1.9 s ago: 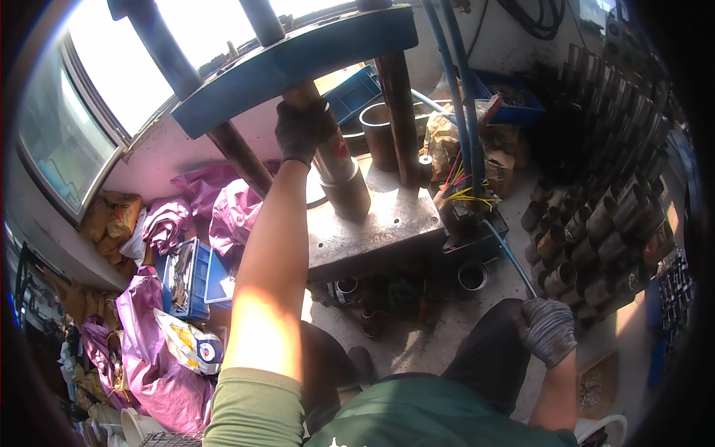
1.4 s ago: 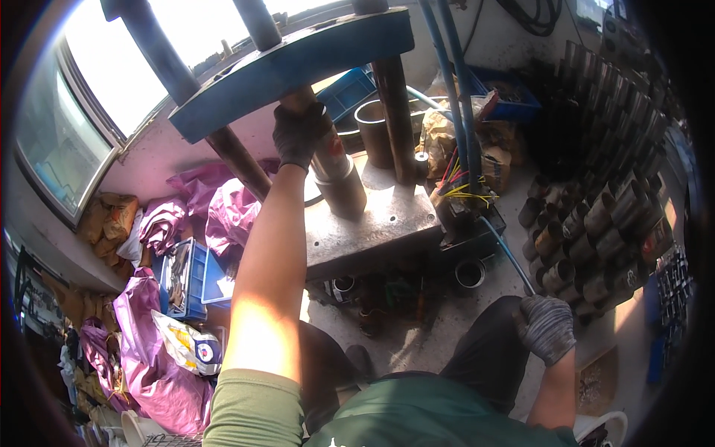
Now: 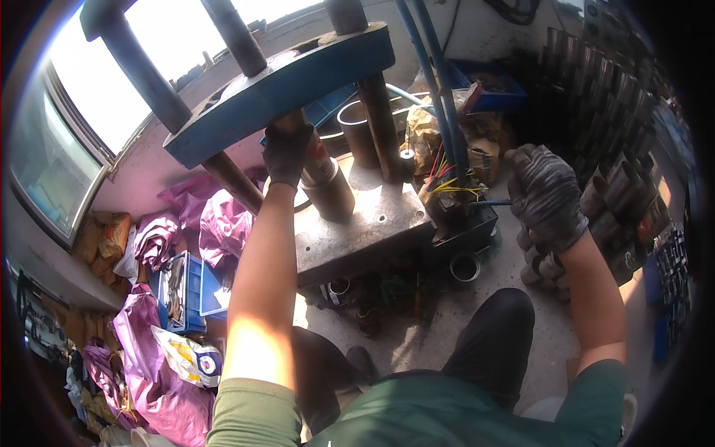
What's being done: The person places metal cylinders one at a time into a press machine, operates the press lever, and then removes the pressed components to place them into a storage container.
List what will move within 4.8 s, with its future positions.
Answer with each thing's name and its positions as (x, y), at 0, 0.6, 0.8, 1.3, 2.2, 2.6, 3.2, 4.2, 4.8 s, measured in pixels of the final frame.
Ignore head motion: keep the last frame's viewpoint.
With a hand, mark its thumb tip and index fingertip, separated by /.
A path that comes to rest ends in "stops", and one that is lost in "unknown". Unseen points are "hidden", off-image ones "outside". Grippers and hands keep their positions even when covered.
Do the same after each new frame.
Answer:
blue press lever with ball knob: (497, 202) (493, 172) (495, 176) (496, 177) (495, 206) (493, 218) (521, 227) stops
small thin-walled metal tube: (288, 123) (306, 117) (319, 168) (285, 227) stops
steel motor housing with red label: (315, 160) (315, 160) (315, 160) (315, 160) (309, 148) (347, 239) (355, 252) stops
left hand: (315, 126)/(283, 122) (316, 124)/(295, 106) (312, 175)/(298, 150) (291, 222)/(272, 212) (301, 134)/(289, 119) (331, 228)/(345, 218) (339, 244)/(360, 237) (348, 255)/(365, 245) (374, 265)/(353, 244)
right hand: (515, 178)/(515, 166) (481, 97)/(488, 95) (489, 110)/(495, 98) (475, 110)/(490, 101) (527, 195)/(526, 180) (471, 275)/(463, 254) (399, 255)/(372, 266) (379, 281)/(391, 235) (394, 266)/(395, 241)

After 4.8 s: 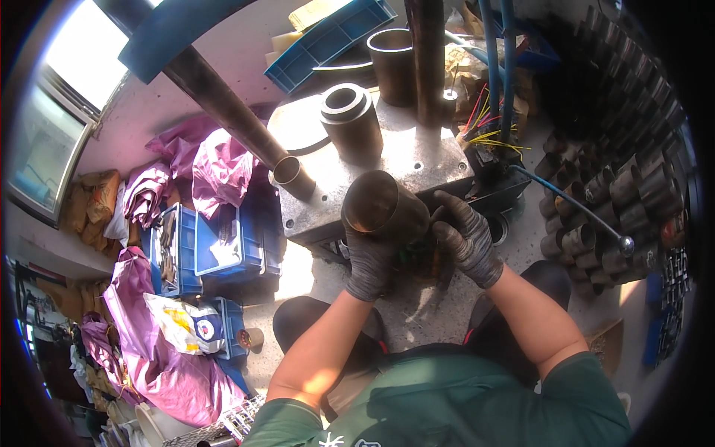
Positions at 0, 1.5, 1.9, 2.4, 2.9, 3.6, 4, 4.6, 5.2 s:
steel motor housing with red label: (385, 209) (396, 190) (405, 198) (454, 222) (599, 235) hidden hidden hidden hidden
narrow thick-walled steel cylinder: (343, 101) (343, 101) (343, 101) (343, 101) (343, 101) (343, 101) (343, 101) (385, 115) (460, 154)
wide steel support sleeve: (354, 132) (354, 132) (354, 132) (354, 132) (354, 132) (354, 132) (354, 132) (364, 139) (422, 164)
left hand: (406, 225)/(379, 197) (390, 215)/(405, 196) (428, 230)/(396, 182) (434, 251)/(441, 219) (430, 278)/(442, 254) (415, 246)/(423, 221) (352, 172)/(346, 163) (330, 165)/(332, 162) (378, 173)/(367, 158)
right hand: (435, 229)/(434, 198) (431, 233)/(428, 206) (457, 206)/(443, 201) (486, 217)/(478, 204) (606, 239)/(602, 241) (528, 215)/(524, 207) (386, 153)/(376, 123) (362, 152)/(357, 106) (440, 169)/(452, 129)

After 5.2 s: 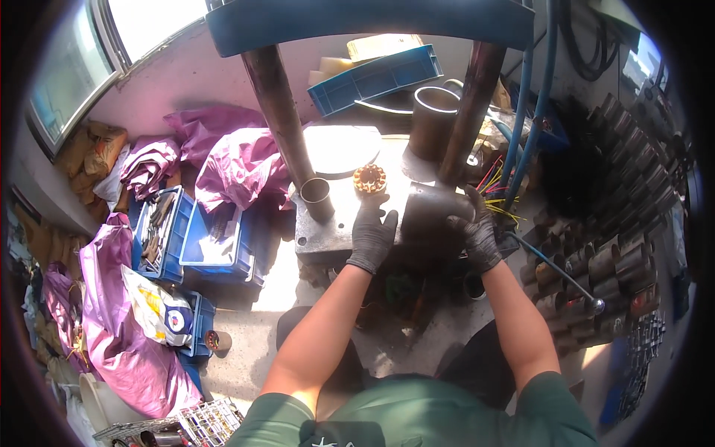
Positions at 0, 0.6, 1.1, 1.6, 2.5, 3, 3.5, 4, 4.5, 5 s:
narrow thick-walled steel cylinder: (467, 212) (463, 221) (479, 230) (469, 212) (451, 190) stops
wide steel support sleeve: (431, 215) (429, 198) (428, 198) (412, 170) (407, 164) stops
copper-wound stator: (370, 181) (370, 181) (370, 181) (371, 198) (373, 237) (408, 252) (417, 259) (560, 312) hidden hidden
left hand: (392, 214)/(385, 198) (458, 224)/(463, 197) (465, 202)/(464, 186) (399, 148)/(395, 130) (367, 250)/(365, 236) (389, 245)/(406, 237) (388, 250)/(392, 236) (400, 257)/(411, 240) (407, 263)/(408, 255) (324, 245)/(329, 242)
right hand: (448, 222)/(464, 189) (477, 210)/(472, 206) (501, 220)/(494, 225) (466, 216)/(480, 185) (447, 225)/(451, 216) (427, 263)/(417, 240) (428, 272)/(427, 243) (557, 311)/(564, 307) (595, 444)/(595, 446) (547, 306)/(547, 294)

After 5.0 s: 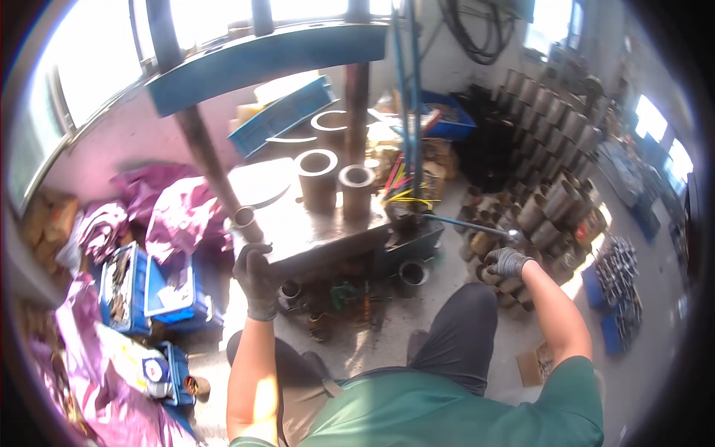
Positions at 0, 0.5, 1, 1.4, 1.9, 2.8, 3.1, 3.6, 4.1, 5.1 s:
steel motor housing with red label and wires: hidden hidden hidden hidden hidden hidden hidden hidden (189, 309) (351, 263)
left hand: (257, 255)/(263, 255) (167, 415)/(164, 413) outside outside outside unknown
right hand: (489, 272)/(486, 263) (380, 276)/(371, 273) (358, 275)/(352, 273) (349, 276)/(342, 273) (351, 273)/(343, 268) (355, 278)/(346, 271) (355, 283)/(346, 276) (358, 291)/(349, 285) (331, 292)/(312, 266) (381, 263)/(364, 263)

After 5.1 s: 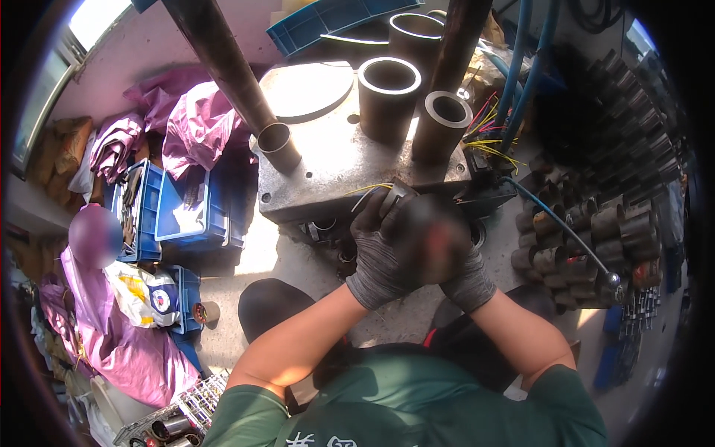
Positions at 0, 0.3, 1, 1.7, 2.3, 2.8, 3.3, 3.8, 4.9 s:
blue press lever with ball knob: (561, 223) (561, 223) (561, 223) (561, 223) (561, 223) (561, 223) (553, 219) (592, 211) (602, 192)
narrow thick-walled steel cylinder: (440, 127) (440, 127) (440, 127) (440, 127) (440, 127) (440, 127) (440, 127) (441, 130) (422, 132)
steel motor housing with red label and wires: (413, 221) (440, 211) (444, 207) (462, 79) (389, 57) (389, 55) (396, 53) stops
left hand: (439, 254)/(433, 209) (424, 233)/(396, 188) (395, 211)/(388, 188) (432, 217)/(430, 202) (431, 254)/(427, 236) (422, 271)/(426, 244) (429, 257)/(430, 233) (422, 176)/(402, 141) (397, 133)/(388, 96)
right hand: (450, 229)/(426, 217) (430, 233)/(434, 207) (479, 207)/(453, 183) (518, 77)/(501, 66) (383, 24)/(399, 11) (379, 26)/(399, 7) (573, 243)/(571, 215) (608, 193)/(619, 178) (598, 130)/(597, 127)

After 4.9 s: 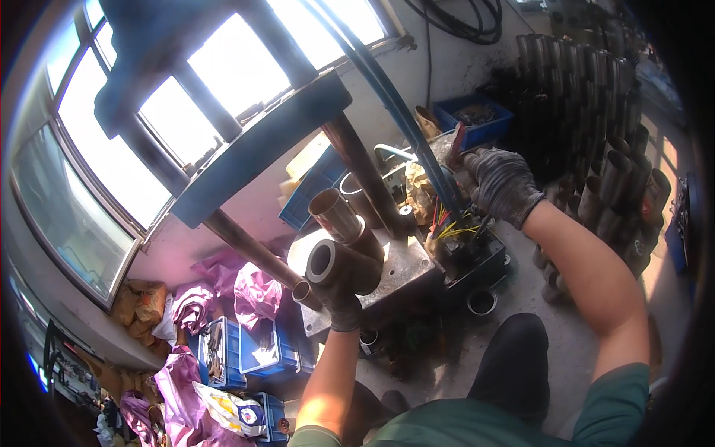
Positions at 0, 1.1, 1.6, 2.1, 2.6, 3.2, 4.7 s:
blue press lever with ball knob: (487, 218) (486, 230) (496, 240) (505, 239) (507, 241) (503, 278) (503, 280)
small thin-walled metal tube: (307, 296) hidden (282, 285) (303, 292) (281, 195) (289, 171) (299, 175)
narrow thick-walled steel cylinder: (343, 268) (316, 202) (307, 202) stops
left hand: (338, 272)/(330, 254) (326, 189)/(319, 182) (311, 258)/(276, 258) (318, 286)/(296, 284) (284, 198)/(275, 197) (317, 182)/(305, 184) (324, 179)/(299, 186)
right hand: (467, 174)/(469, 170) (480, 192)/(487, 186) (520, 224)/(516, 200) (532, 232)/(523, 210) (538, 252)/(523, 236) (523, 337)/(531, 329) (517, 334)/(530, 332)

